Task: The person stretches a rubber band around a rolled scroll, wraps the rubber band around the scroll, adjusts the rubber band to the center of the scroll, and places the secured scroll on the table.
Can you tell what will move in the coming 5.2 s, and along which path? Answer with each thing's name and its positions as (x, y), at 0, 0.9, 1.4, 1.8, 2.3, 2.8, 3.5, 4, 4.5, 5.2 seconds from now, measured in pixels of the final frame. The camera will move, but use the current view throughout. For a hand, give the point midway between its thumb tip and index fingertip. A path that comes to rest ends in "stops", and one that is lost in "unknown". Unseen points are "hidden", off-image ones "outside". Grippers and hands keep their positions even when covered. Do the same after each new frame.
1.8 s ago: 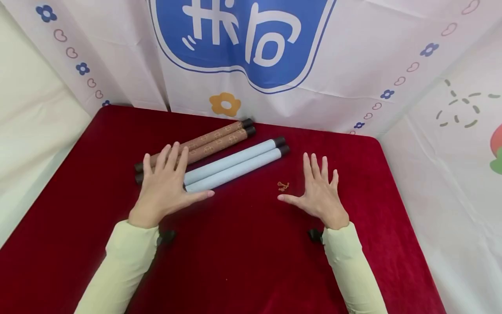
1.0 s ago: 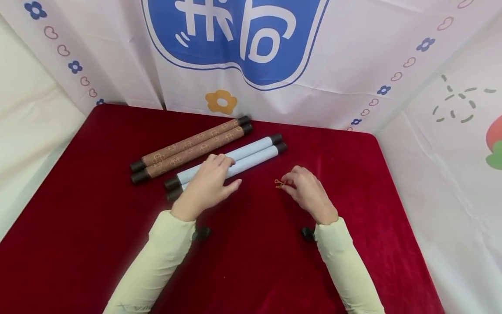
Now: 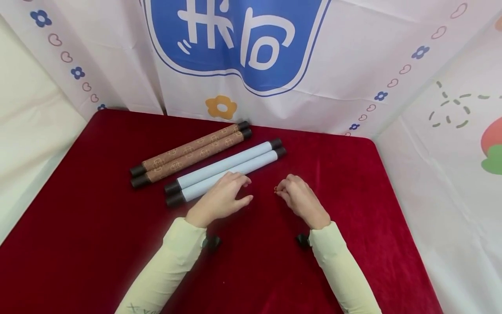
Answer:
tan rubber band: (276, 189) (272, 193) (269, 196) (267, 195) (264, 195) (261, 194) (261, 187) (262, 192) (258, 191) (261, 195)
left hand: (244, 190) (246, 194) (248, 196) (253, 197) (256, 197) (251, 196) (243, 190) (250, 195) (249, 193) (251, 197)
right hand: (271, 195) (267, 195) (266, 194) (262, 194) (258, 196) (258, 196) (265, 189) (259, 193) (255, 195) (257, 197)

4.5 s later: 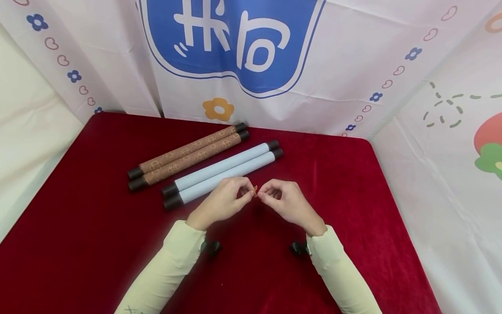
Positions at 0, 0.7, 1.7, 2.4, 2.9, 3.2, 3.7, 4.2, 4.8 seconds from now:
tan rubber band: (256, 192) (258, 195) (262, 195) (263, 200) (259, 194) (256, 195) (244, 199) (256, 188) (260, 191)
right hand: (252, 195) (254, 198) (264, 195) (261, 200) (267, 194) (264, 193) (248, 199) (241, 189) (251, 178)

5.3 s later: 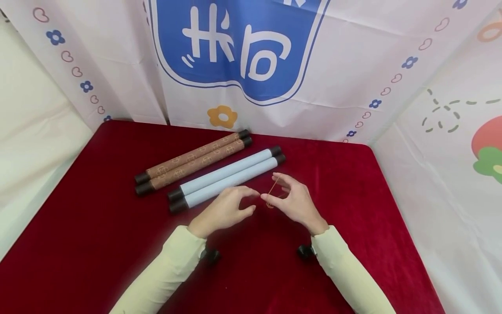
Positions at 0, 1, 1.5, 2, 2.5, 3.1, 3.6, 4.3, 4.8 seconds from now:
light blue rolled scroll: (229, 178) (229, 178) (231, 175) (229, 176) (220, 186) (219, 195) (219, 198) (218, 199) (216, 202)
tan rubber band: (271, 188) (283, 190) (286, 188) (291, 183) (290, 180) (277, 182) (273, 183) (258, 189) (260, 187)
left hand: (250, 200) (234, 172) (237, 174) (234, 174) (226, 184) (223, 194) (224, 198) (223, 199) (226, 202)
right hand: (261, 185) (272, 188) (274, 187) (279, 183) (277, 179) (263, 180) (261, 183) (264, 180) (255, 190)

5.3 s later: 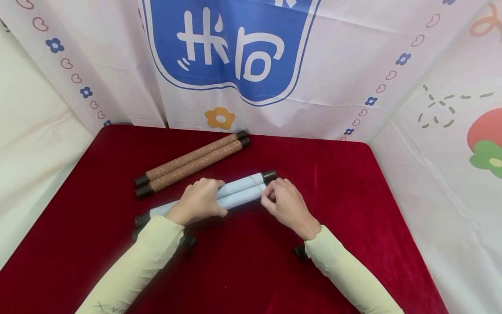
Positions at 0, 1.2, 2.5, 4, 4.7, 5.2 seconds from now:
light blue rolled scroll: (210, 201) (209, 198) (205, 192) (206, 206) stops
tan rubber band: (256, 184) (249, 178) (253, 182) (259, 185) (253, 192) (252, 194)
left hand: (220, 198) (243, 184) (241, 172) (243, 179) (249, 183) (255, 192)
right hand: (258, 196) (250, 188) (242, 208) (259, 202) (260, 175) (259, 174)

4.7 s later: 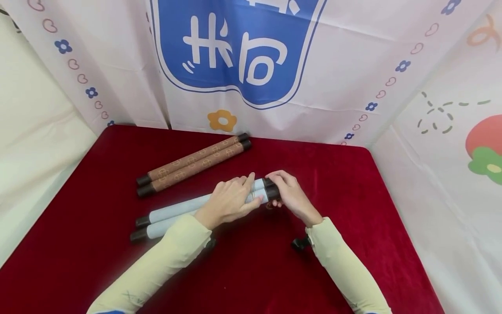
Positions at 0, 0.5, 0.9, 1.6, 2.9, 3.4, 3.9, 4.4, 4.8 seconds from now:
light blue rolled scroll: (209, 208) (209, 209) (208, 209) (211, 207) (215, 204) stops
tan rubber band: (254, 194) (253, 195) (249, 197) (247, 197) (242, 197) (240, 197) (237, 199) (233, 199) (230, 200)
left hand: (251, 184) (256, 193) (246, 198) (246, 197) (239, 198) (243, 197) (245, 197) (235, 198) (233, 200)

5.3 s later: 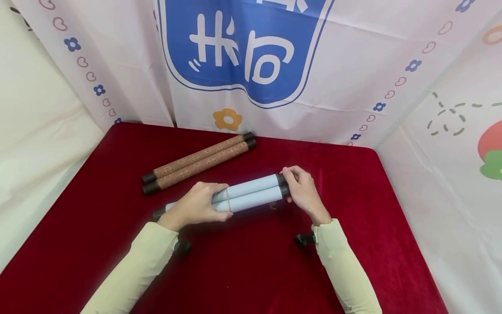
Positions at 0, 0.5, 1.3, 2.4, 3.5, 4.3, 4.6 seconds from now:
light blue rolled scroll: (222, 201) (230, 198) (237, 179) stops
tan rubber band: (228, 200) (235, 197) (244, 175) stops
tan rubber band: (273, 206) (273, 206) (273, 206) (272, 198) (265, 194) (260, 187) (262, 190)
left hand: (225, 201) (221, 199) (230, 180) (240, 180) (256, 198) stops
right hand: (275, 172) (282, 171) (274, 192) (266, 196) (260, 192) (255, 192) (256, 194)

